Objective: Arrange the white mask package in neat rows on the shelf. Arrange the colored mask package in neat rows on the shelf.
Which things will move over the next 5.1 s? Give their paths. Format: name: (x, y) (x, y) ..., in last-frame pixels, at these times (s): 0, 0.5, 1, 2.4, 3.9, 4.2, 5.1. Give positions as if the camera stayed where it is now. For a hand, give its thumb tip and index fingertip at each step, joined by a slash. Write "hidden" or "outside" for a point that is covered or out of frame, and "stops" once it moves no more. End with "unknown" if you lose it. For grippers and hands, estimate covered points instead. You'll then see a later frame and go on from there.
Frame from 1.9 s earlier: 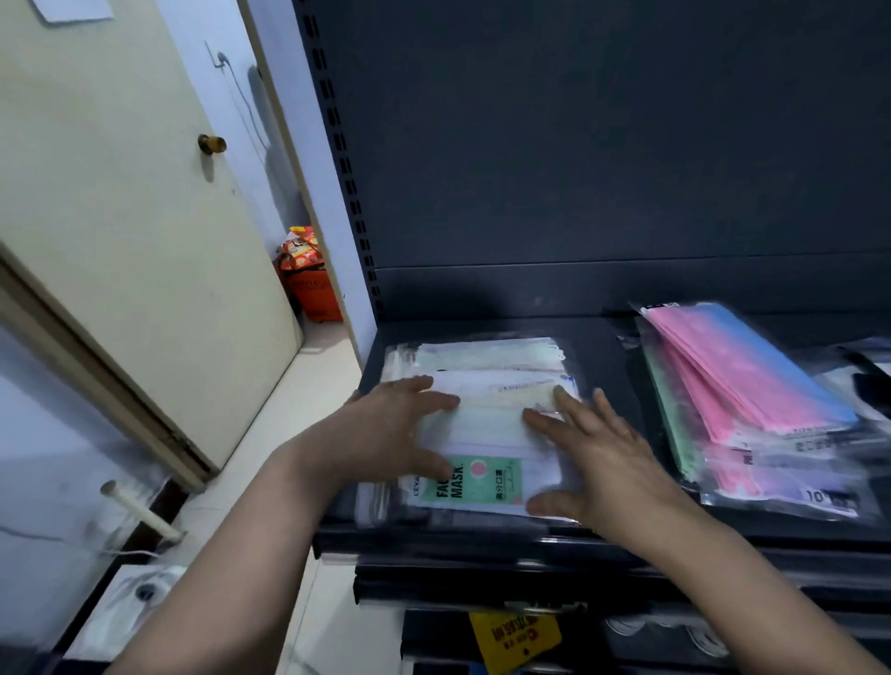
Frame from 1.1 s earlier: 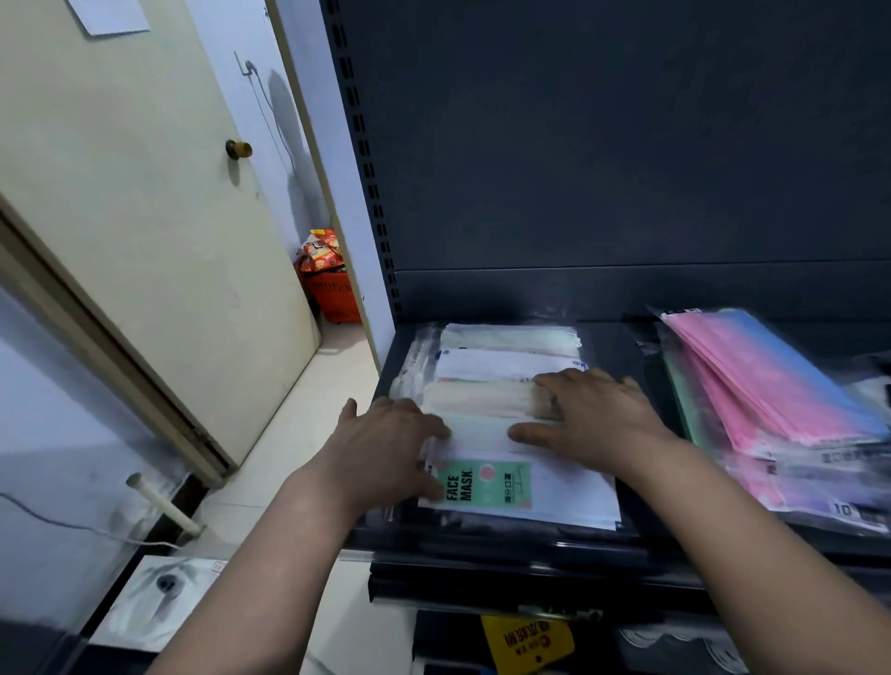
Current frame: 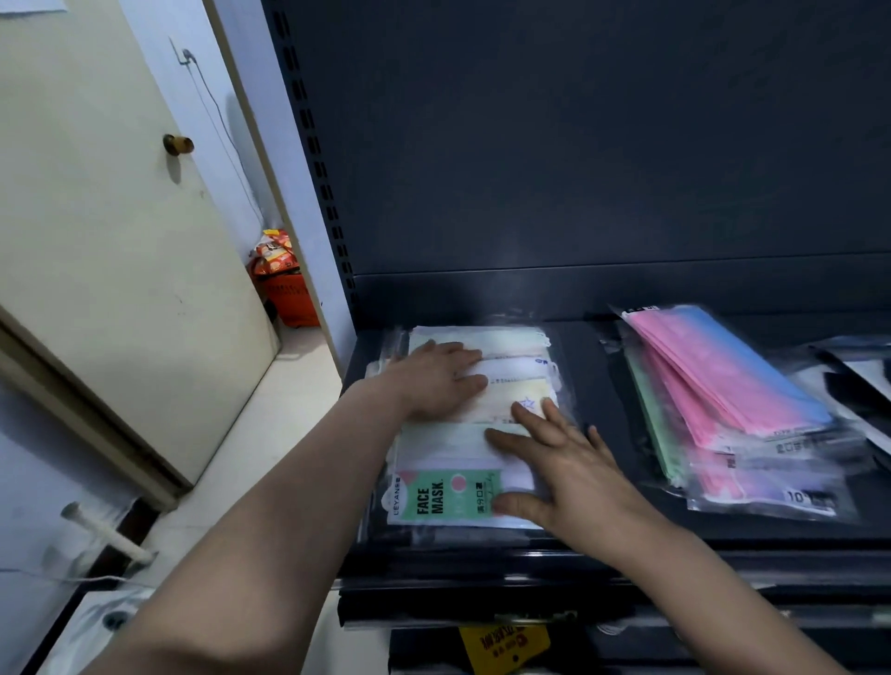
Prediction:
white mask pack with green label: (471, 476) (489, 473) stops
cream mask pack: (487, 401) (485, 401) (481, 407) (493, 406) (521, 402) stops
plain white mask pack: (498, 369) (485, 373) (480, 384) (500, 385) (432, 383) stops
pink and blue mask pack: (727, 372) (727, 372) (727, 372) (727, 372) (727, 372) (716, 370) (818, 363)
left hand: (486, 375)/(479, 347) (469, 421)/(457, 354) (470, 452)/(463, 388) (472, 395)/(480, 380) (544, 397)/(550, 367) (731, 377)/(667, 328) (862, 386)/(771, 327)
right hand: (487, 502)/(483, 423) (506, 377)/(536, 337) (523, 383)/(533, 384) (502, 488)/(496, 409) (642, 437)/(613, 413) (789, 395)/(774, 363) outside

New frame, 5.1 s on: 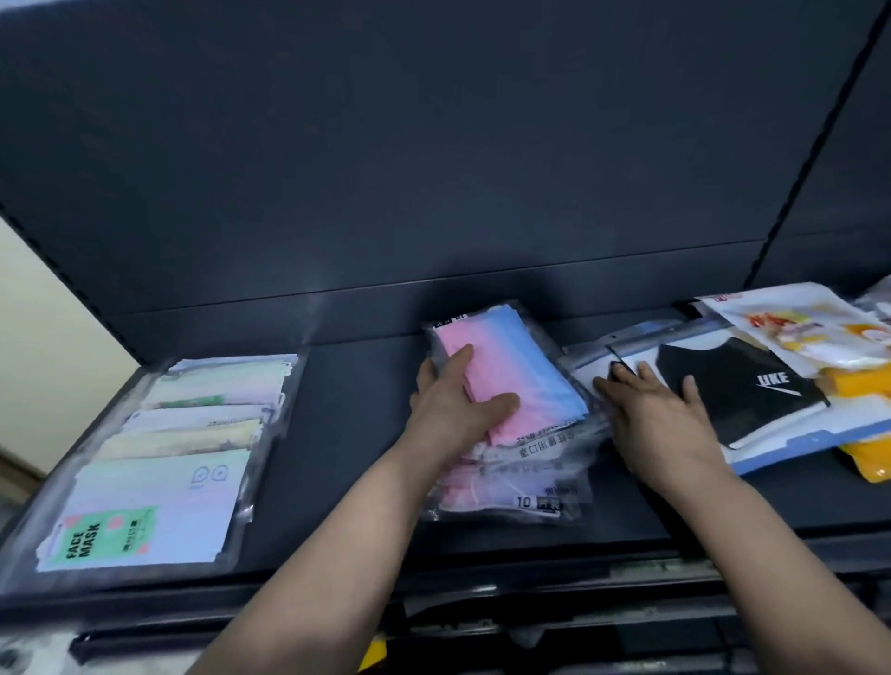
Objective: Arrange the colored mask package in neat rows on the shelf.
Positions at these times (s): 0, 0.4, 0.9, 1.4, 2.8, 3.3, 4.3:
pink and blue mask pack: (510, 376) (480, 385) (445, 321) (416, 368) (548, 480) (524, 464) (537, 474)
pink mask pack with white back: (359, 446) (359, 446) (359, 446) (504, 391) (498, 383) (487, 368) (484, 400)
purple and pink mask pack: (504, 490) (504, 490) (504, 490) (504, 490) hidden hidden (455, 350)
left hand: (516, 399)/(470, 344) (459, 403)/(415, 366) (387, 332)/(380, 334) (358, 366)/(360, 380) (467, 389)/(447, 370) (456, 402)/(431, 384) (422, 386)/(397, 357)
right hand: (613, 404)/(594, 375) (527, 404)/(542, 354) (527, 345)/(526, 315) (485, 417)/(533, 363) (538, 427)/(517, 412) (509, 408)/(485, 396) (519, 422)/(493, 394)

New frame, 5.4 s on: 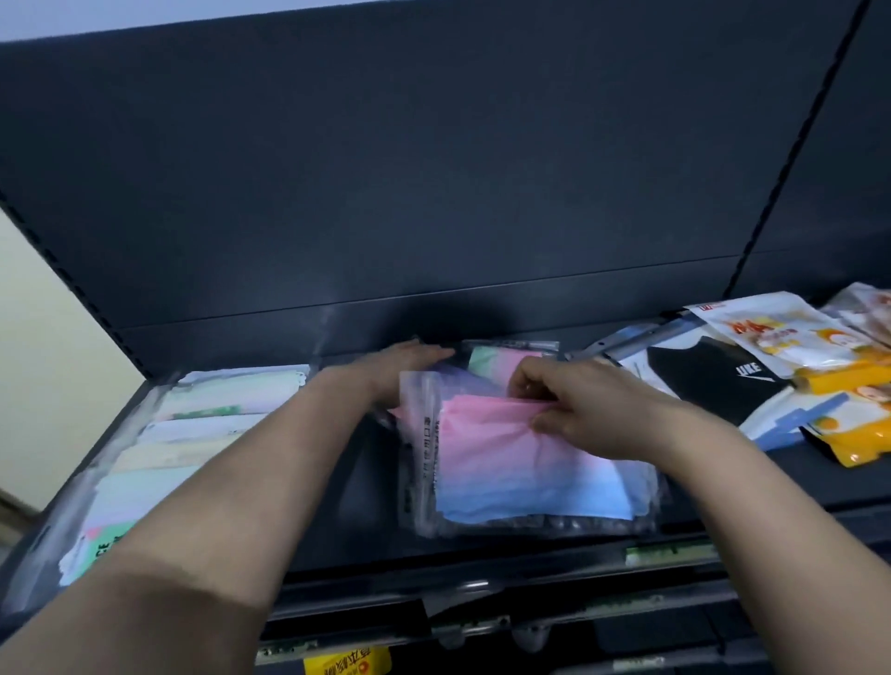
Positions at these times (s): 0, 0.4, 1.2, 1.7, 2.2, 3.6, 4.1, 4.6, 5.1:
pink and blue mask pack: (533, 459) (503, 457) (569, 434) (565, 422) (586, 428) (596, 394) (568, 389) (452, 349) (453, 353)
purple and pink mask pack: (439, 390) (438, 411) hidden hidden hidden hidden hidden hidden hidden
green and pink mask pack: (504, 366) (504, 366) (501, 355) (440, 403) (417, 409) (427, 439) (421, 477) (417, 471) (433, 404)
left hand: (426, 400)/(452, 358) (405, 414)/(402, 400) (469, 387)/(485, 391) (424, 412)/(424, 397) (370, 430)/(392, 387) (430, 427)/(412, 403) (423, 466)/(401, 437) (408, 448)/(383, 409) (425, 393)/(400, 350)
right hand: (527, 416)/(509, 395) (516, 416)/(496, 393) (575, 399)/(555, 375) (558, 386)/(547, 366) (575, 383)/(562, 366) (577, 345)/(570, 323) (541, 342)/(532, 320) (439, 323)/(422, 301) (454, 300)/(461, 279)

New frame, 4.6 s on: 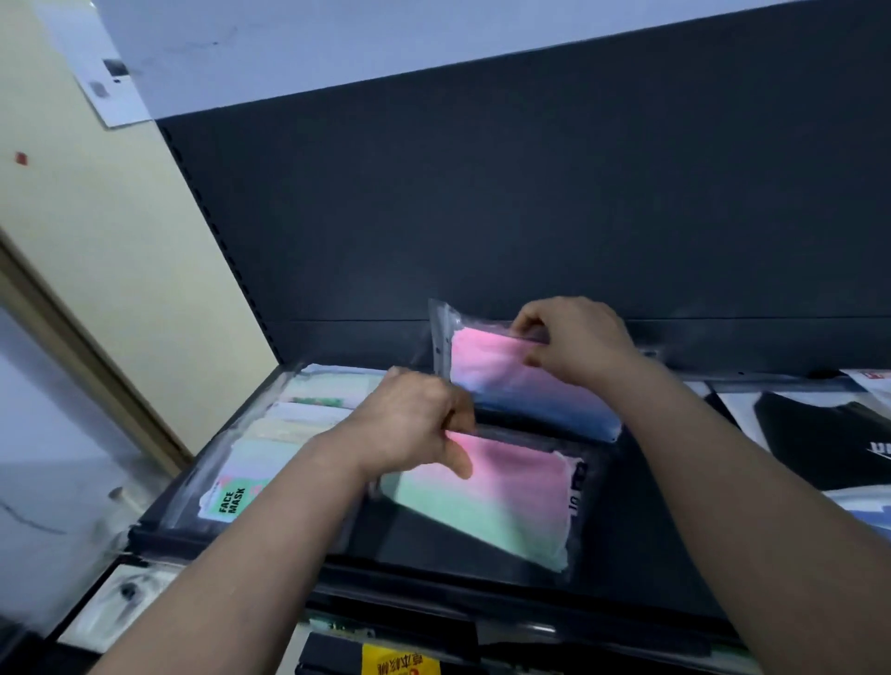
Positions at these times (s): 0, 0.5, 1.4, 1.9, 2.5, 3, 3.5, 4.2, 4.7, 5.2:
pink and blue mask pack: (536, 381) (549, 391) (550, 378) (536, 403) (538, 401) (544, 388) stops
purple and pink mask pack: hidden hidden hidden (567, 353) (563, 301) (566, 501) (558, 505) (566, 518) (571, 524) (575, 522)
green and pink mask pack: (484, 494) (514, 433) (545, 426) (547, 459) (546, 467) (540, 430) (539, 421) (547, 430) (547, 433) (573, 432)
left hand: (480, 470)/(462, 428) (505, 419)/(486, 373) (500, 415)/(486, 330) (512, 437)/(488, 328) (443, 278)/(455, 283) (474, 424)/(473, 405) (499, 525)/(517, 424) (524, 484)/(508, 411) (511, 518)/(512, 412) (564, 463)/(562, 403)
right hand: (528, 352)/(514, 328) (545, 332)/(556, 312) (582, 413)/(647, 345) (543, 437)/(565, 386) (580, 407)/(587, 391) (608, 415)/(619, 393) (549, 505)/(574, 423) (566, 539)/(579, 429) (570, 541)/(579, 440) (595, 482)/(610, 426)

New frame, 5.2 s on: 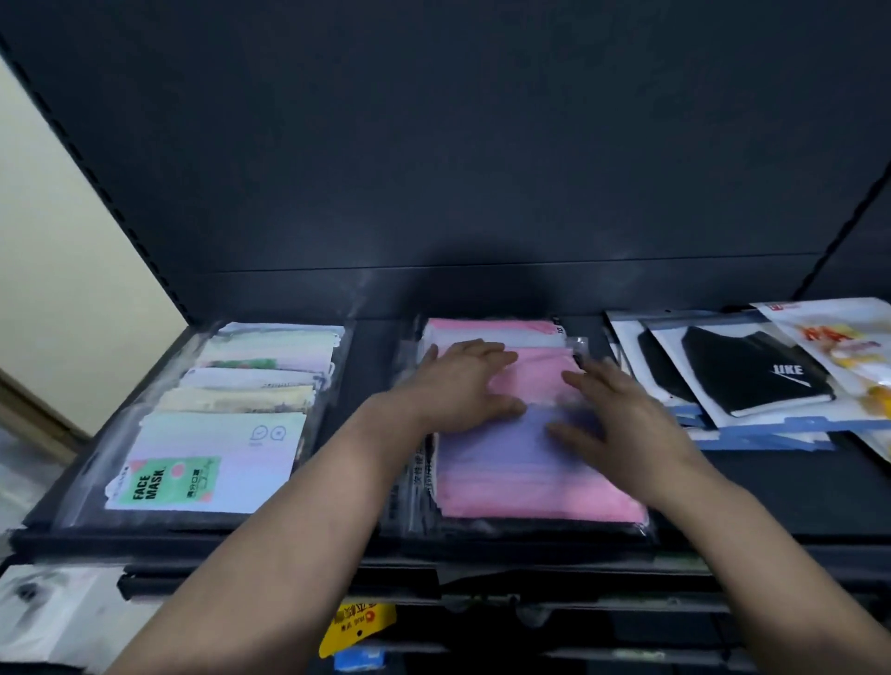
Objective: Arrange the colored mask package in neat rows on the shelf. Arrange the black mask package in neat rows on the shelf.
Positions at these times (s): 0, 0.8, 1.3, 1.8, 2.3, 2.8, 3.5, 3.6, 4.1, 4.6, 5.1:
purple and pink mask pack: (532, 462) (523, 463) (520, 459) (511, 462) (520, 464) stops
green and pink mask pack: (526, 376) (504, 365) (505, 375) (502, 374) (473, 375) stops
black mask pack: (755, 370) (755, 370) (755, 370) (755, 370) (755, 370) (771, 371) outside outside outside outside outside
yellow and white mask pack: (838, 348) (838, 348) (838, 348) (838, 348) (838, 348) outside outside outside outside stops
left hand: (520, 407)/(513, 348) (508, 409)/(537, 381) (480, 390)/(464, 361) (481, 435)/(477, 365) (591, 399)/(604, 369) (785, 386)/(720, 335) outside/(850, 353) outside/(867, 353) (853, 374)/(786, 344) outside/(845, 338) outside
right hand: (550, 423)/(562, 367) (532, 452)/(529, 386) (544, 454)/(551, 373) (543, 426)/(531, 390) (731, 456)/(698, 428) (850, 437)/(873, 342) outside outside outside outside outside

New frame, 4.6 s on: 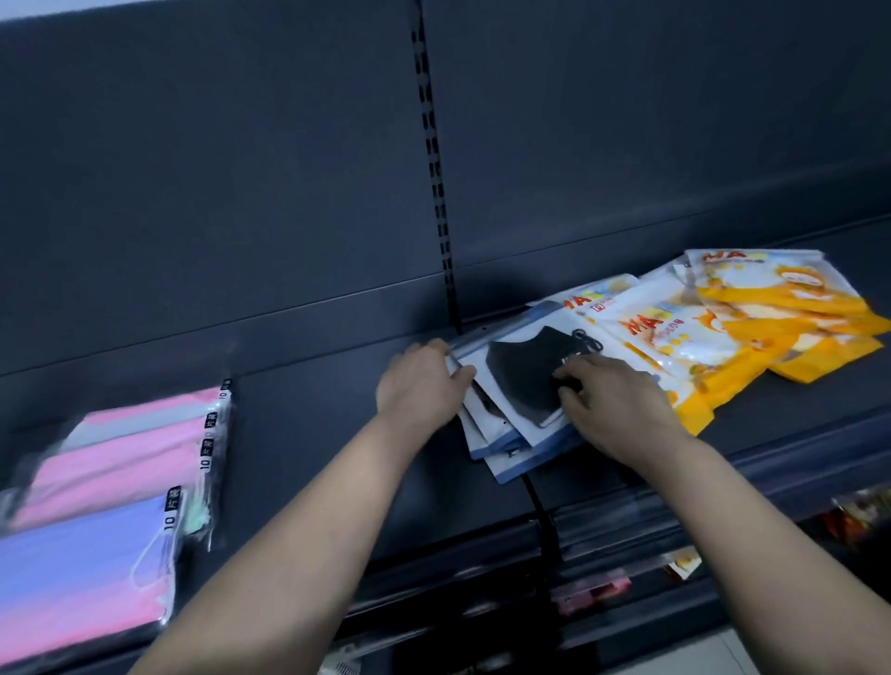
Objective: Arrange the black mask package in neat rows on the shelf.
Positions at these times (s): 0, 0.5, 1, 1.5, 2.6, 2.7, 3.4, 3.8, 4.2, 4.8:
black mask pack: (536, 373) (509, 366) (345, 355) (354, 392) hidden hidden (348, 364) (348, 364) (348, 364) hidden
black mask pack: (266, 425) (266, 425) (486, 410) (494, 423) (407, 428) (377, 427) (373, 431) (363, 434) stops
black mask pack: hidden hidden (527, 398) (527, 398) (527, 398) (527, 398) (527, 398) (526, 386) (468, 336) (406, 384)
black mask pack: hidden hidden hidden hidden hidden (521, 458) (521, 458) (521, 458) (537, 403) (539, 397)
left hand: (467, 361)/(448, 350) (470, 365)/(460, 367) (285, 382)/(270, 375) (298, 419)/(298, 410) (350, 417)/(324, 377) (321, 434)/(282, 384) (366, 471)/(343, 398) (474, 364)/(455, 368) (405, 334)/(398, 330) (331, 403)/(322, 392)
right hand: (565, 385)/(554, 369) (553, 373)/(548, 330) (503, 427)/(488, 402) (504, 422)/(539, 366) (450, 377)/(408, 342) (410, 369)/(382, 322) (410, 444)/(396, 399) (567, 405)/(556, 376) (585, 383)/(568, 353) (551, 414)/(586, 326)

